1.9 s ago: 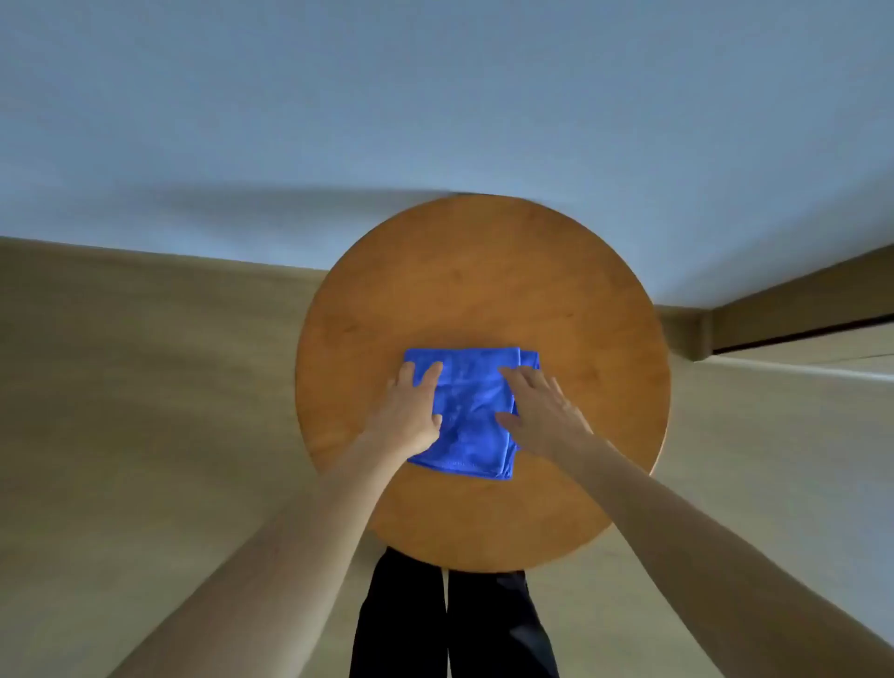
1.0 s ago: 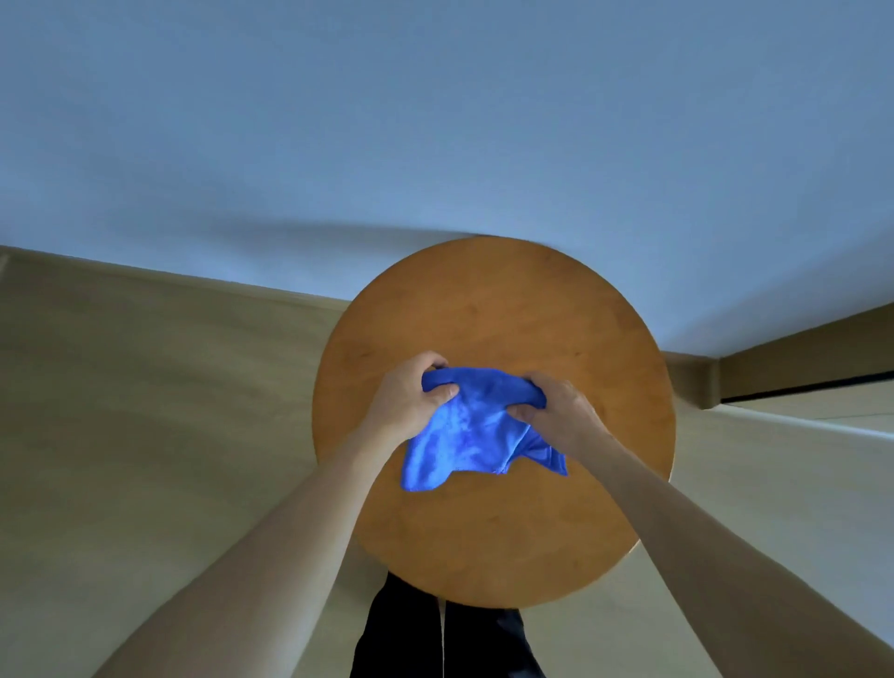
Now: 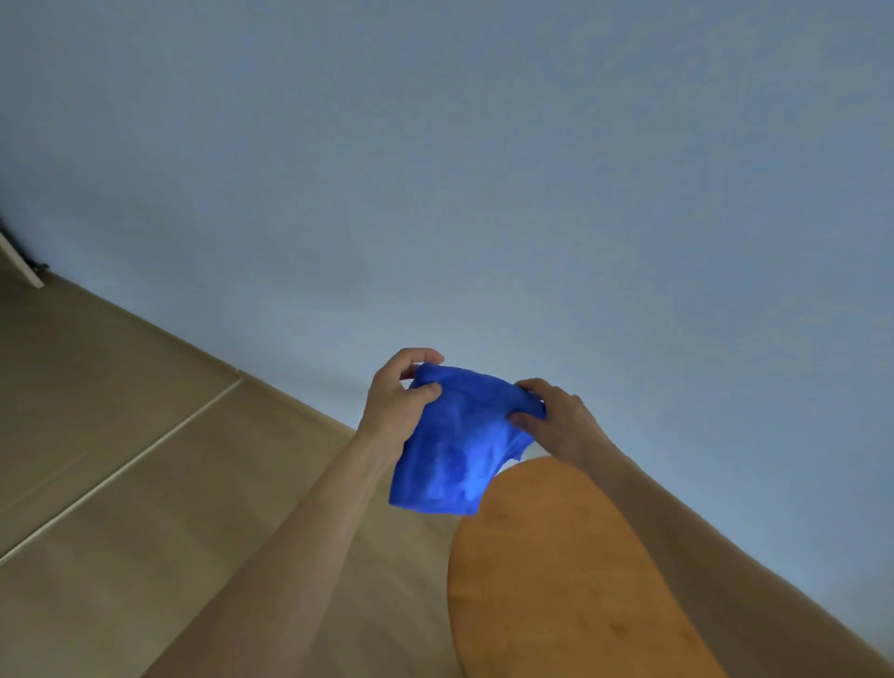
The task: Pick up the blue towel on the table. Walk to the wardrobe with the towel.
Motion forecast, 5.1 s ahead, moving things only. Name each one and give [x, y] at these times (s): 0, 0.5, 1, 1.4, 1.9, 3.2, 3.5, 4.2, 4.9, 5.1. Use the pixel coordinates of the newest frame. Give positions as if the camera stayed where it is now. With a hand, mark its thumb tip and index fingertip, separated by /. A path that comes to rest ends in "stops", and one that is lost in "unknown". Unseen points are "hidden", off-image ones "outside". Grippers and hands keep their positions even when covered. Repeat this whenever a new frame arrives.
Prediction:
blue towel: [461, 436] [322, 429] [260, 444] [246, 391] [148, 354] outside outside outside outside outside
left hand: [431, 395]/[442, 365] [287, 393]/[287, 354] [203, 409]/[206, 368] [180, 382]/[183, 346] [65, 346]/[59, 342] outside outside outside outside outside
right hand: [516, 416]/[513, 390] [381, 413]/[382, 403] [313, 393]/[322, 344] [289, 339]/[279, 326] [187, 299]/[189, 305] outside outside outside outside outside

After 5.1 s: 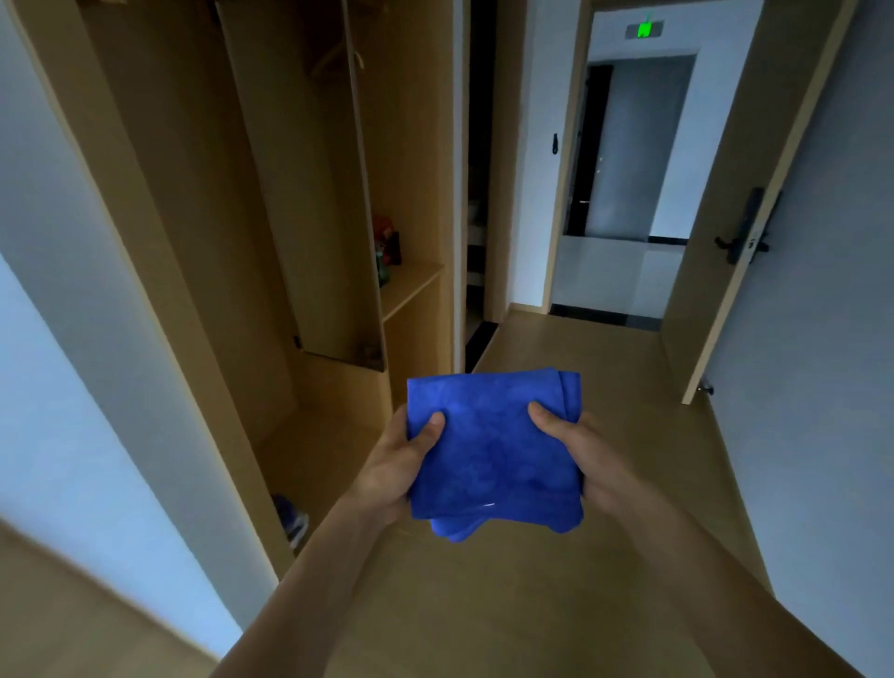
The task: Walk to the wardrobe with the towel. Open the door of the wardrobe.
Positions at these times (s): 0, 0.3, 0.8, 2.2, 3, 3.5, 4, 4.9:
blue towel: [494, 449] [487, 405] [459, 324] [416, 251] [375, 239] [400, 248] [420, 247] [459, 250]
tall framed mirror: [314, 189] [314, 189] [314, 189] [314, 189] [321, 175] [319, 186] [337, 185] [375, 187]
left hand: [445, 412]/[447, 402] [445, 368]/[447, 370] [420, 289]/[429, 299] [383, 228]/[394, 236] [344, 204]/[348, 214] [376, 207]/[367, 199] [398, 208]/[394, 203] [438, 209]/[436, 208]
right hand: [527, 395]/[521, 401] [510, 363]/[507, 369] [478, 293]/[474, 297] [415, 229]/[406, 234] [371, 205]/[365, 204] [368, 207]/[360, 209] [389, 207]/[383, 210] [433, 209]/[424, 215]

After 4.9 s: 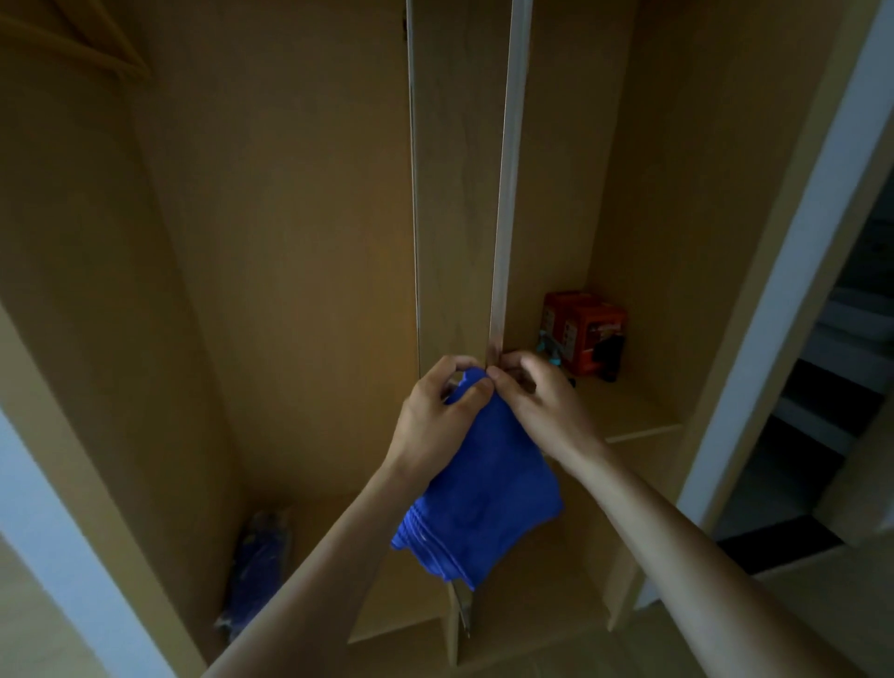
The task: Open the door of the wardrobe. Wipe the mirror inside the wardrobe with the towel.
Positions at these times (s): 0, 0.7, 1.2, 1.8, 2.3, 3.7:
blue towel: [483, 489] [567, 466] [561, 447] [441, 454] [392, 429] [375, 415]
tall framed mirror: [458, 280] [488, 280] [496, 274] [467, 267] [460, 251] [451, 240]
left hand: [486, 372]/[490, 366] [547, 363]/[549, 357] [539, 355]/[532, 345] [417, 353]/[406, 350] [366, 339]/[339, 328] [353, 331]/[334, 320]
right hand: [491, 364]/[486, 364] [548, 354]/[534, 356] [572, 331]/[576, 347] [573, 306]/[559, 320] [568, 300]/[553, 305] [550, 301]/[538, 307]

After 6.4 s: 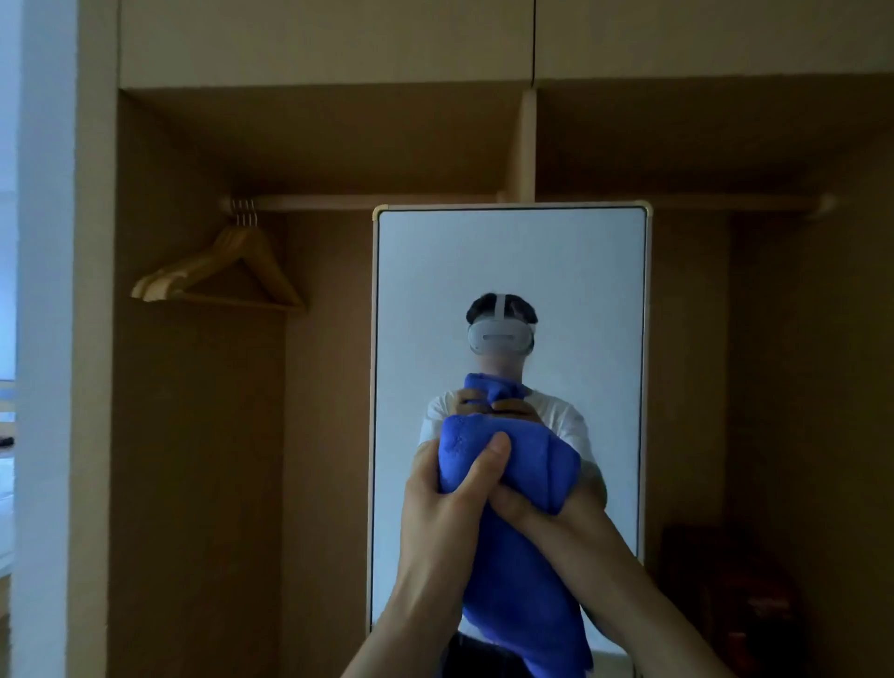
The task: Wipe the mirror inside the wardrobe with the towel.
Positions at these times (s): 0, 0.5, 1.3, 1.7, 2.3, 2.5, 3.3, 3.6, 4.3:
blue towel: [513, 531] [538, 457] [464, 351] [453, 264] [420, 229] [418, 257] [425, 242] [421, 308] [466, 242]
tall framed mirror: [508, 489] [508, 489] [497, 397] [487, 384] [483, 380] [484, 379] [490, 389] [481, 388] [491, 392]
left hand: [505, 440]/[488, 431] [521, 374]/[502, 387] [400, 301]/[425, 312] [391, 278]/[373, 250] [374, 275]/[371, 247] [356, 276]/[373, 261] [360, 301]/[369, 272] [365, 299]/[372, 276] [381, 301]/[374, 277]
right hand: [488, 496]/[493, 479] [526, 462]/[527, 434] [434, 332]/[452, 312] [451, 274]/[443, 230] [409, 221]/[398, 179] [410, 255]/[400, 216] [413, 228]/[412, 201] [420, 315]/[407, 281] [466, 235]/[455, 209]

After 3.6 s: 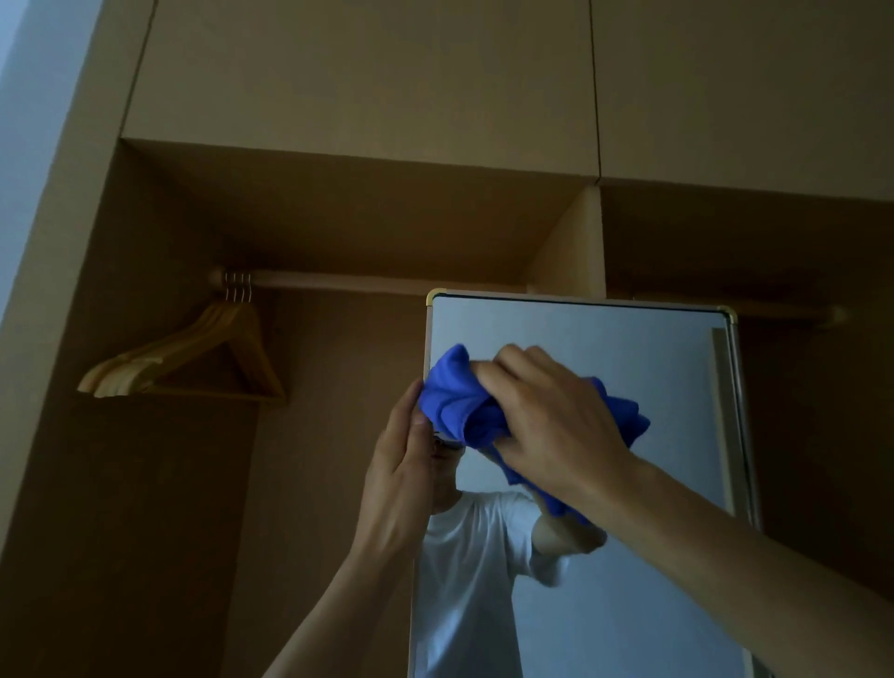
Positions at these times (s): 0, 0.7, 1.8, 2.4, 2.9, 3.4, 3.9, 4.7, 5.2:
blue towel: [496, 419] [553, 339] [593, 401] [647, 345] [664, 365] [697, 406] [747, 340] [764, 384] [727, 387]
tall framed mirror: [580, 531] [590, 536] [594, 531] [589, 526] [593, 528] [584, 538] [584, 543] [590, 550] [595, 540]
left hand: [424, 405]/[426, 374] [450, 410]/[427, 376] [458, 419]/[415, 377] [469, 423]/[416, 377] [498, 413]/[425, 378] [497, 419]/[421, 382] [481, 427]/[417, 384] [484, 436]/[424, 389] [488, 400]/[422, 356]
right hand: [493, 428]/[479, 384] [553, 331]/[541, 301] [594, 416]/[579, 385] [646, 345]/[637, 314] [659, 371]/[656, 335] [698, 407]/[692, 382] [745, 327]/[758, 306] [745, 335]/[770, 342] [714, 340]/[749, 339]

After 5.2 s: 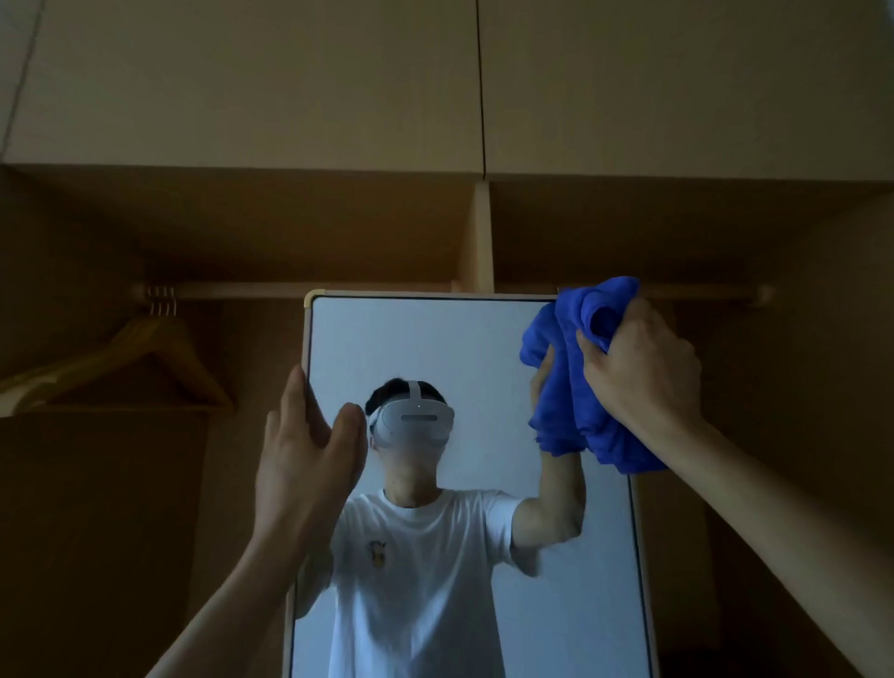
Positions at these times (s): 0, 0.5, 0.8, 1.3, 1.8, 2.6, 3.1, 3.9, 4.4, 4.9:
blue towel: [598, 375] [476, 369] [359, 368] [398, 360] [618, 362] [428, 362] [348, 375] [356, 505] [375, 405] [369, 528]
tall framed mirror: [468, 531] [458, 533] [456, 529] [447, 531] [452, 537] [454, 542] [443, 557] [450, 586] [449, 589] [455, 593]
left hand: [353, 402]/[295, 362] [329, 405]/[297, 355] [297, 401]/[294, 359] [317, 405]/[294, 365] [338, 423]/[292, 373] [310, 410]/[295, 366] [248, 411]/[295, 381] [253, 440]/[325, 464] [249, 449]/[319, 463] [260, 453]/[316, 493]
right hand: [582, 329]/[619, 326] [449, 332]/[493, 316] [333, 332]/[369, 300] [374, 316]/[412, 290] [599, 317]/[634, 307] [405, 328]/[442, 301] [338, 372]/[329, 341] [360, 501]/[338, 478] [378, 402]/[368, 364] [381, 523]/[355, 492]

